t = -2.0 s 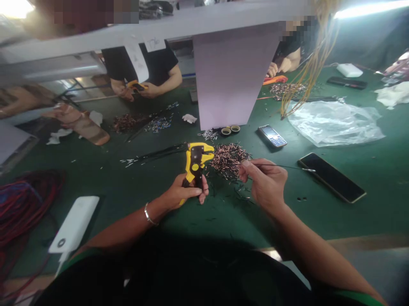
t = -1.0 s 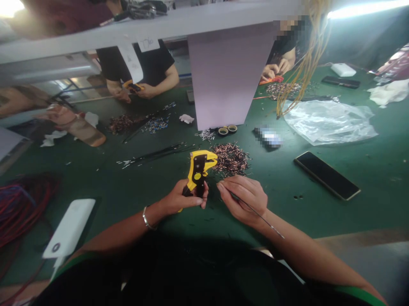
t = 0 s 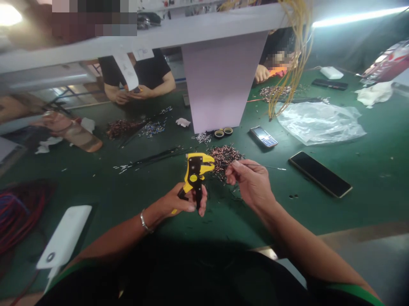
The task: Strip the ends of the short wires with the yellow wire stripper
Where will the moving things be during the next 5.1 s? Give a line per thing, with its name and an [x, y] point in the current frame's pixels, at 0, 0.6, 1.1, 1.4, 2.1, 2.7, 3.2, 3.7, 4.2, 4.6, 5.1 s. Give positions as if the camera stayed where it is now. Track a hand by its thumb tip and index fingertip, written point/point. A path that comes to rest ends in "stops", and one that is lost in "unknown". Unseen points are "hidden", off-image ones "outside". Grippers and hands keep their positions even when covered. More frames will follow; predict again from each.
yellow and black wire stripper: [193, 178] [194, 182] [193, 181] [192, 181] [183, 167] [178, 165] [181, 168] [188, 177] [188, 177] [187, 177] [187, 173]
short black wire with white tip: [254, 166] [247, 167] [244, 167] [242, 167] [245, 164] [226, 176] [248, 161] [248, 160] [246, 162] [243, 162] [242, 164]
left hand: [195, 211]/[205, 195] [195, 215]/[207, 198] [199, 211]/[204, 200] [201, 207]/[198, 201] [195, 195]/[196, 186] [193, 189]/[192, 182] [191, 198]/[194, 186] [190, 212]/[202, 196] [190, 211]/[201, 196] [193, 208]/[199, 197] [196, 199]/[191, 196]
right hand: [232, 163]/[232, 169] [228, 163]/[230, 171] [225, 165]/[227, 172] [225, 164]/[227, 172] [229, 163]/[232, 170] [210, 182]/[214, 187] [229, 164]/[232, 170] [235, 159]/[236, 164] [232, 161]/[232, 165] stops

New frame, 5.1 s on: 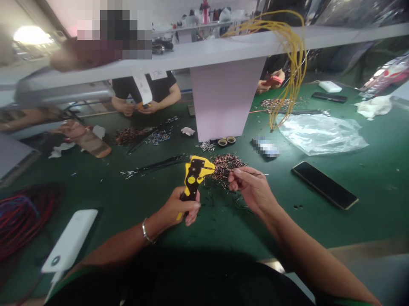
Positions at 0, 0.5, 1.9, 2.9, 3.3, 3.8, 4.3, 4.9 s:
yellow and black wire stripper: [191, 180] [193, 179] [192, 180] [192, 180] [191, 180] [190, 182] [189, 180] [178, 166]
short black wire with white tip: [244, 173] [244, 172] [249, 174] [248, 174] [249, 175] [246, 173] [244, 173] [237, 181]
left hand: [200, 206]/[195, 202] [196, 212]/[203, 200] [193, 211]/[208, 195] [196, 211]/[204, 200] [197, 211]/[202, 201] [200, 210]/[199, 204] [199, 208]/[197, 201] [191, 190]/[191, 182]
right hand: [233, 170]/[234, 175] [233, 169]/[235, 174] [235, 170]/[236, 172] [234, 170]/[235, 172] [234, 170]/[235, 172] [233, 170]/[234, 172] [233, 171]/[234, 173] [224, 180]/[226, 184]

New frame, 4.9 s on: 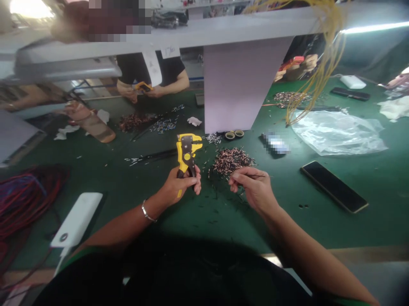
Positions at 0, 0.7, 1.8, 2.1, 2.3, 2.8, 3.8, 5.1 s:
yellow and black wire stripper: [187, 156] [190, 160] [198, 169] [201, 173] [202, 174] [202, 175] [202, 170] [202, 177]
short black wire with white tip: [247, 176] [241, 177] [277, 180] [265, 194] [257, 203] [250, 208] [270, 179] [255, 171]
left hand: [199, 181]/[199, 173] [200, 186]/[199, 177] [198, 200]/[211, 184] [202, 204]/[213, 188] [203, 204]/[213, 189] [207, 203]/[211, 193] [205, 201]/[210, 190] [205, 211]/[212, 201]
right hand: [233, 174]/[235, 178] [227, 178]/[229, 181] [253, 173]/[252, 179] [243, 182]/[240, 186] [237, 188]/[233, 190] [232, 192]/[227, 192] [245, 172]/[245, 177] [242, 169]/[244, 174]

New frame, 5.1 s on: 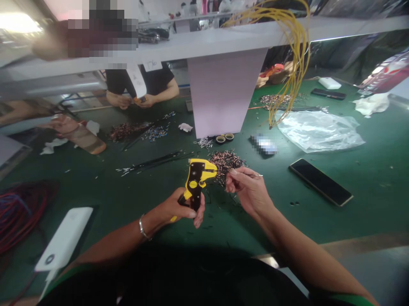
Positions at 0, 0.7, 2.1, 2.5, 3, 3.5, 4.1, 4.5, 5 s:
yellow and black wire stripper: [193, 184] [193, 185] [183, 169] [187, 172] [193, 178] [194, 180] [197, 185] stops
short black wire with white tip: [243, 173] [241, 173] [229, 184] [244, 176] [258, 178] [251, 179] [239, 197] [234, 204] [232, 204]
left hand: [197, 217]/[203, 207] [201, 215]/[197, 208] [192, 194]/[192, 185] [195, 198]/[198, 188] [192, 210]/[206, 194] [190, 213]/[207, 196] [197, 217]/[209, 199] [200, 213]/[206, 204] [206, 211]/[201, 207]
right hand: [231, 172]/[233, 178] [229, 172]/[233, 178] [214, 186]/[220, 191] [232, 173]/[236, 180] [241, 173]/[243, 178] [235, 176]/[236, 182] [225, 189]/[224, 195] [220, 195]/[217, 202] [218, 196]/[215, 201]

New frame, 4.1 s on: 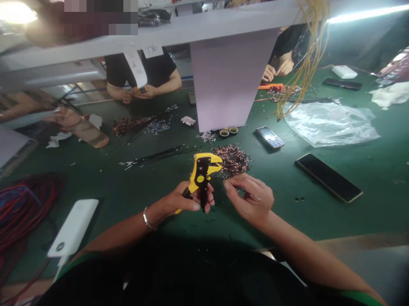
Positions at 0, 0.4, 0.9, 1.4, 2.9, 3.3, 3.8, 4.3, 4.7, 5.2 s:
yellow and black wire stripper: [200, 178] [200, 179] [199, 180] [195, 173] [198, 179] [199, 182] [195, 176] [185, 162] [185, 163] [190, 166]
short black wire with white tip: [243, 191] [238, 199] [235, 198] [248, 181] [241, 169] [240, 169] [238, 168] [232, 176] [226, 179] [246, 169]
left hand: [200, 210]/[212, 193] [203, 207]/[208, 198] [208, 204]/[204, 200] [204, 202]/[206, 192] [204, 210]/[206, 203] [206, 212]/[205, 205] [204, 205]/[204, 197] [197, 185]/[197, 177] [198, 186]/[196, 178] [198, 192]/[199, 181]
right hand: [228, 183]/[227, 189] [223, 189]/[220, 196] [221, 190]/[218, 196] [230, 178]/[229, 184] [231, 167]/[232, 173] [233, 167]/[236, 172] [233, 166]/[236, 171] [221, 177]/[224, 182] [215, 181]/[219, 186] [234, 167]/[238, 173]

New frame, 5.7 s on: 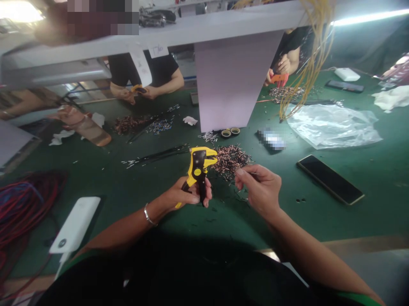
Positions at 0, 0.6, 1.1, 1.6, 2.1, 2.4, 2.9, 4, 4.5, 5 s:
yellow and black wire stripper: [197, 172] [203, 179] [201, 181] [201, 179] [201, 174] [201, 177] [200, 177] [199, 176] [199, 176] [205, 179]
short black wire with white tip: [251, 174] [234, 196] [230, 194] [231, 191] [243, 172] [238, 171] [236, 171] [234, 170] stops
left hand: [199, 203]/[209, 187] [205, 208]/[212, 194] [209, 204]/[209, 196] [208, 199]/[201, 196] [201, 203]/[209, 194] [199, 209]/[210, 200] [204, 208]/[206, 201] [205, 206]/[205, 198] [206, 203]/[203, 198] [199, 213]/[215, 199]
right hand: [238, 171]/[239, 178] [221, 190]/[220, 196] [221, 189]/[219, 195] [222, 187]/[219, 191] [233, 168]/[234, 174] [231, 168]/[233, 174] [230, 169]/[232, 175] [230, 170]/[233, 174] stops

